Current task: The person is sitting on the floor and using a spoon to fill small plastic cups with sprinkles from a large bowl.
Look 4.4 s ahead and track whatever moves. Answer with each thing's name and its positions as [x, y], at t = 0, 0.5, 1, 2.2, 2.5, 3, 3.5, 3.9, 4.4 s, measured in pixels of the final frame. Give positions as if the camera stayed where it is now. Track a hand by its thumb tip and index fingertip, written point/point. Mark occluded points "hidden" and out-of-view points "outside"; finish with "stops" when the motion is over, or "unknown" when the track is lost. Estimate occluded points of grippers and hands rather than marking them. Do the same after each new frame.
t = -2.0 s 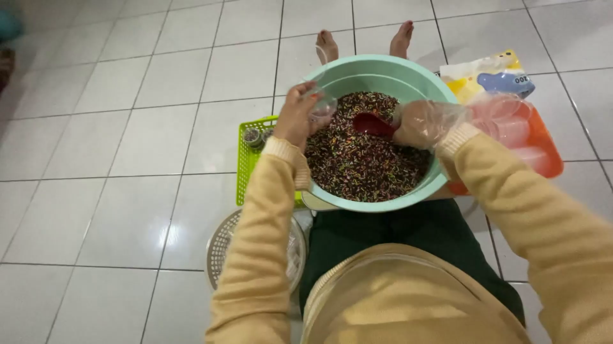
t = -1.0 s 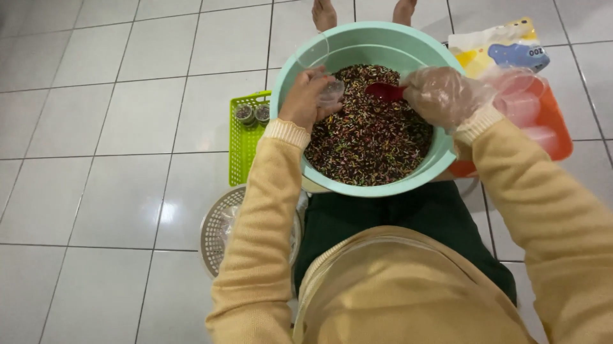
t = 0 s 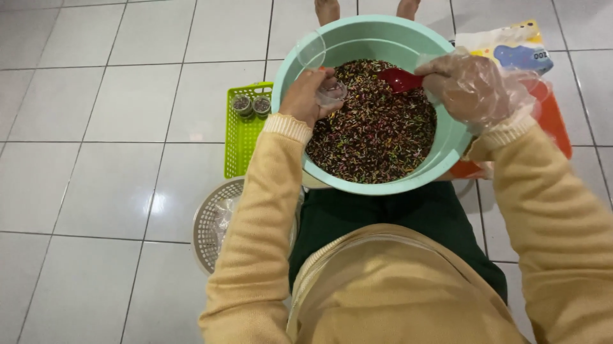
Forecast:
red plastic spoon: [402, 80] [401, 80] [402, 83] [398, 97] [404, 76] [386, 68] [389, 96] [361, 87] [385, 101]
small clear plastic cup with hinged lid: [330, 94] [334, 95] [335, 93] [336, 99] [340, 96] [342, 99] [342, 98] [344, 103] [346, 104]
left hand: [324, 70]/[332, 72] [326, 71]/[334, 76] [328, 74]/[338, 78] [328, 74]/[342, 82] [334, 76]/[346, 78] [345, 123]/[346, 81] [331, 78]/[340, 83] [335, 76]/[341, 79] [346, 121]/[349, 87]
right hand: [430, 76]/[415, 73] [431, 75]/[417, 74] [431, 79]/[418, 77] [418, 97]/[406, 89] [436, 79]/[418, 72] [423, 72]/[413, 68] [425, 93]/[406, 85] [402, 85]/[392, 81] [416, 93]/[399, 91]

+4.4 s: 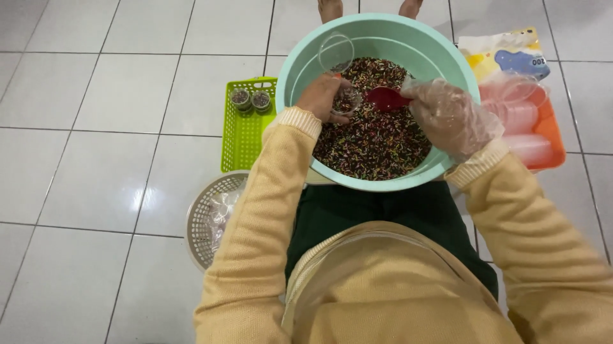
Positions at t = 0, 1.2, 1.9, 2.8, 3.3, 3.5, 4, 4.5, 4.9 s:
red plastic spoon: [388, 98] [385, 97] [373, 76] [392, 78] [390, 83] [388, 98] [390, 76] [384, 99] [393, 83]
right hand: [418, 91]/[402, 89] [413, 90]/[402, 89] [411, 71]/[396, 64] [430, 79]/[414, 73] [419, 80]/[411, 76] [415, 89]/[400, 84] [433, 74]/[414, 71] [410, 95]/[396, 95] [430, 81]/[416, 80]

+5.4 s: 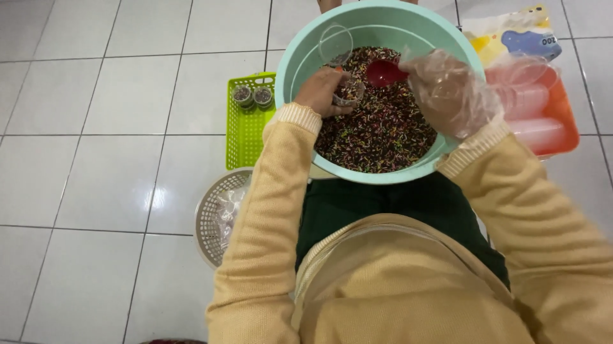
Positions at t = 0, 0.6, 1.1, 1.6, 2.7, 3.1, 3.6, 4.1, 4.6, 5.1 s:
red plastic spoon: [386, 74] [394, 67] [379, 58] [385, 88] [383, 90] [390, 63] [386, 64] [387, 80] [365, 60] [382, 85]
left hand: [353, 112]/[350, 78] [354, 82]/[358, 76] [340, 54]/[356, 77] [338, 56]/[352, 78] [333, 53]/[351, 78] [338, 53]/[354, 81] [328, 45]/[353, 74] stops
right hand: [417, 62]/[406, 59] [434, 59]/[415, 61] [419, 48]/[405, 58] [417, 76]/[401, 80] [415, 75]/[396, 81] [451, 77]/[424, 57] [421, 50]/[409, 55] [415, 73]/[405, 73] [401, 57]/[391, 52] [408, 67]/[396, 77]

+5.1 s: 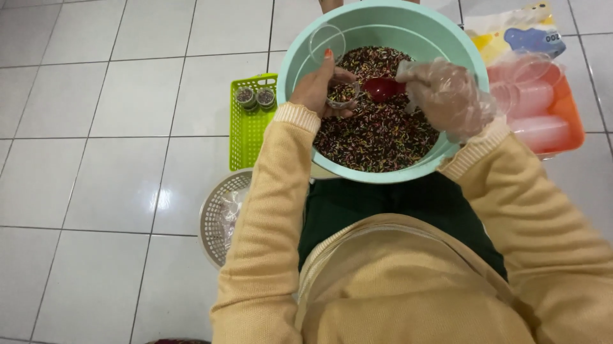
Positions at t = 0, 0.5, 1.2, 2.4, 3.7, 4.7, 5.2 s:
red plastic spoon: [384, 89] [368, 65] [379, 88] [386, 89] [387, 91] [389, 92] [393, 66]
right hand: [409, 70]/[398, 81] [408, 58]/[390, 65] [418, 87]/[399, 76] [411, 72]/[398, 79] [415, 81]/[404, 81] [414, 84]/[405, 78] [432, 66]/[417, 56]

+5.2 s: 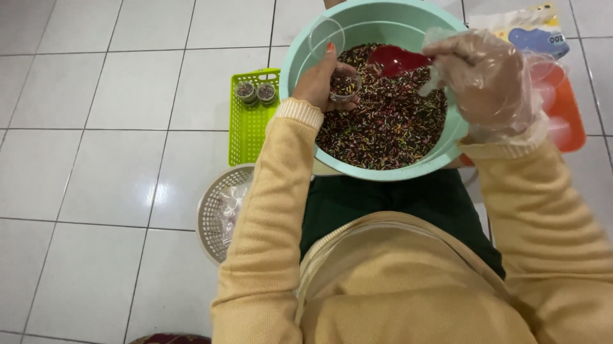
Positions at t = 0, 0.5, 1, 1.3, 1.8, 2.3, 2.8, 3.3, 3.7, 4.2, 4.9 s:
red plastic spoon: [397, 61] [393, 70] [399, 76] [373, 62] [393, 81] [393, 78] [386, 53] [388, 91] [387, 63] [394, 49] [393, 76]
right hand: [437, 62]/[422, 52] [422, 55]/[411, 61] [481, 93]/[444, 65] [410, 55]/[398, 54] [427, 66]/[414, 73] [431, 69]/[415, 72] [428, 49]/[417, 54] [422, 78]/[406, 86] [440, 55]/[416, 58] [440, 43]/[428, 53] [507, 98]/[435, 60]

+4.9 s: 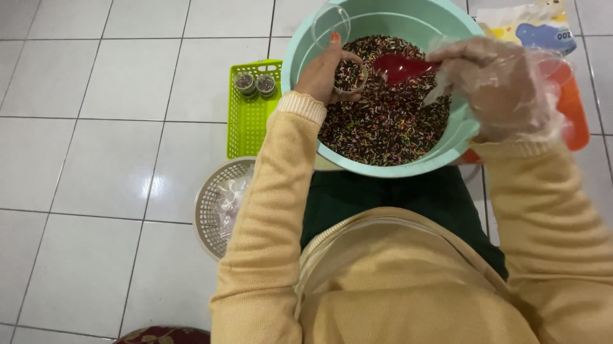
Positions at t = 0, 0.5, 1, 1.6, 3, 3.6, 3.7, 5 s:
red plastic spoon: [402, 68] [392, 40] [396, 91] [371, 59] [414, 98] stops
small clear plastic cup with hinged lid: [350, 76] [348, 74] [348, 75] [351, 83] [382, 86] [400, 107] [401, 108] [386, 97]
left hand: [341, 37]/[365, 64] [337, 30]/[367, 62] [333, 29]/[363, 65] [341, 36]/[347, 57] [375, 65]/[392, 63] [391, 83]/[413, 81] [391, 88]/[412, 85] [380, 94]/[389, 72]
right hand: [521, 93]/[446, 52] [440, 41]/[425, 39] [441, 91]/[418, 82] [409, 56]/[400, 51] [443, 81]/[425, 56] [425, 42]/[429, 17] [416, 49]/[420, 14] [390, 104]/[378, 97]

